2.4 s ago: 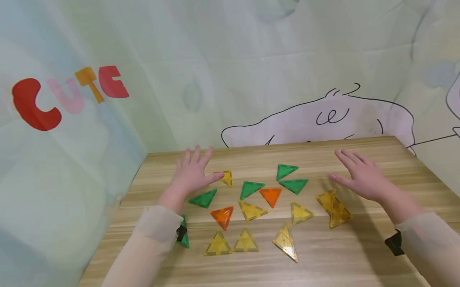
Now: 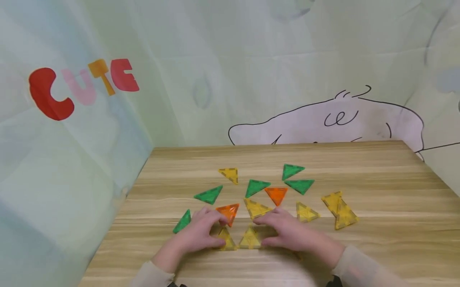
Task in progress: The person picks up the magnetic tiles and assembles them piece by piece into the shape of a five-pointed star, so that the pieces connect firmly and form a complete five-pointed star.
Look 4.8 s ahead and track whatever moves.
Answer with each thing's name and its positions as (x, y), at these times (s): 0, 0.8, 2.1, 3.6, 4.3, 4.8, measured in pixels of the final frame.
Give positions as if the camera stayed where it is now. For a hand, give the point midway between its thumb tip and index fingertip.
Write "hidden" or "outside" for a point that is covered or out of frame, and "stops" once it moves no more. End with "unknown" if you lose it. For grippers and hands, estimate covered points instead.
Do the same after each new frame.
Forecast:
yellow equilateral triangle tile: (226, 241) (231, 244) (244, 242) (244, 231) stops
yellow equilateral triangle tile: (249, 239) (253, 244) (260, 242) (255, 242) stops
orange triangle tile: (229, 212) (229, 212) (229, 212) (223, 232) (227, 235) (231, 236)
left hand: (219, 232) (225, 241) (238, 237) (217, 234) (220, 229) (223, 231)

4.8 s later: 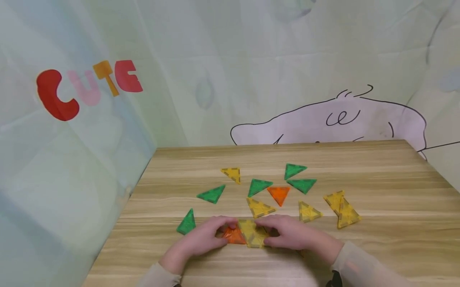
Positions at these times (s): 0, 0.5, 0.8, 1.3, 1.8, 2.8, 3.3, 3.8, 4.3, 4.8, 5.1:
yellow equilateral triangle tile: (247, 229) (245, 227) (240, 226) (240, 225) (240, 225) (240, 225) (240, 225) (240, 225) (238, 223) (236, 220) (235, 218)
yellow equilateral triangle tile: (257, 239) (255, 238) (250, 235) (251, 234) (251, 234) (251, 234) (251, 234) (251, 234) (250, 231) (245, 227) (246, 219)
orange triangle tile: (234, 235) (232, 233) (227, 231) (227, 230) (227, 230) (227, 230) (227, 230) (227, 230) (225, 228) (223, 225) (223, 224)
yellow equilateral triangle tile: (308, 212) (308, 212) (308, 212) (308, 212) (308, 212) (305, 210) (305, 211) (298, 212) (275, 227) (261, 240) (252, 243)
left hand: (226, 229) (229, 226) (226, 224) (225, 221) (226, 221) (225, 220) (225, 220) (225, 220) (224, 219) (221, 218) (220, 217)
right hand: (249, 230) (247, 231) (243, 228) (270, 211) (292, 207) (290, 206) (290, 205) (282, 207) (260, 219) (244, 233) (238, 239)

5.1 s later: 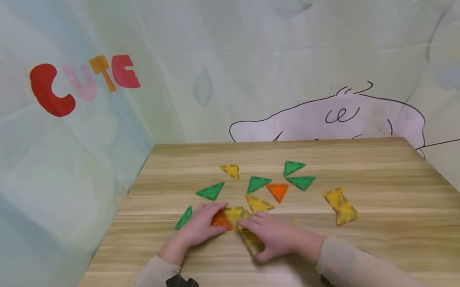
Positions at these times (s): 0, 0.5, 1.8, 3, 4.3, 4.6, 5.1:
yellow equilateral triangle tile: (251, 241) (247, 242) hidden (248, 242) (249, 242) (250, 236) (247, 229)
orange triangle tile: (278, 191) (278, 191) (277, 192) (280, 193) (271, 201) (270, 204) (268, 208)
right hand: (237, 237) (234, 238) (268, 192) (268, 191) (259, 198) (259, 200) (257, 204)

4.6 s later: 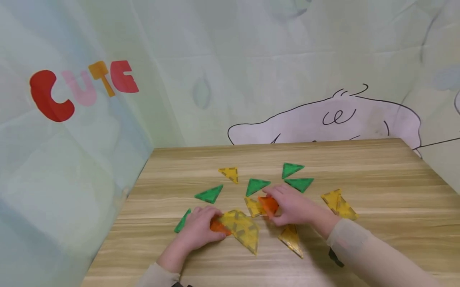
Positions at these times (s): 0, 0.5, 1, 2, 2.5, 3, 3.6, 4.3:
yellow equilateral triangle tile: (229, 219) (225, 218) (224, 219) (218, 227) (217, 227) (217, 227) (217, 228) (219, 222)
yellow equilateral triangle tile: (242, 222) (237, 219) (237, 219) (230, 221) stops
orange triangle tile: (218, 227) (216, 227) (214, 230) (210, 248) (209, 248) (210, 249) (211, 247) (217, 244)
yellow equilateral triangle tile: (249, 238) (246, 232) (246, 232) (240, 226) (239, 225) (240, 222) (242, 229) (245, 231)
orange triangle tile: (269, 206) (266, 210) (267, 214) (250, 239) (243, 243) stops
right hand: (258, 202) (255, 206) (255, 210) (237, 234) (231, 239) (227, 245) (236, 234) (241, 227)

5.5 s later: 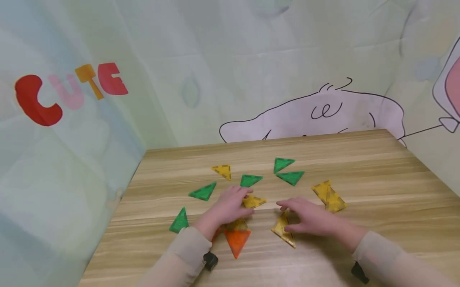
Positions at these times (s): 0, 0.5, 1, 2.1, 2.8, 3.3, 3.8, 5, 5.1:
yellow right triangle tile: (253, 203) (255, 212) (256, 208) (259, 207) (261, 205) (263, 204) stops
yellow right triangle tile: (283, 230) (287, 221) (289, 208) (286, 201) (278, 205) stops
left hand: (246, 200) (249, 200) (253, 200) (254, 201) (257, 200) (259, 198) (272, 186) (303, 194) (302, 194)
right hand: (272, 214) (276, 209) (278, 203) (277, 194) (264, 200) (267, 195) (302, 184) (321, 197) (323, 197)

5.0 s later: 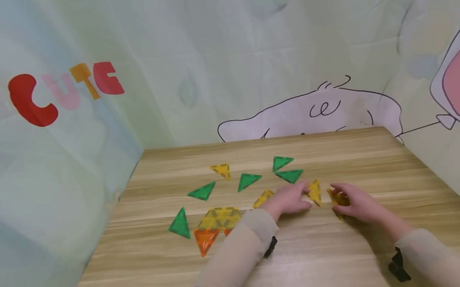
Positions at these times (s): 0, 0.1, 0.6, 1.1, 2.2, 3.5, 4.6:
yellow right triangle tile: (338, 202) (339, 202) (341, 200) (333, 198) (326, 206) stops
green triangle tile: (280, 163) (280, 163) (280, 163) (280, 163) (280, 163) (281, 161) (282, 175)
left hand: (302, 192) (301, 192) (301, 193) (301, 193) (268, 171) stops
right hand: (320, 195) (322, 195) (325, 197) (317, 194) (294, 175) (283, 172) (283, 172)

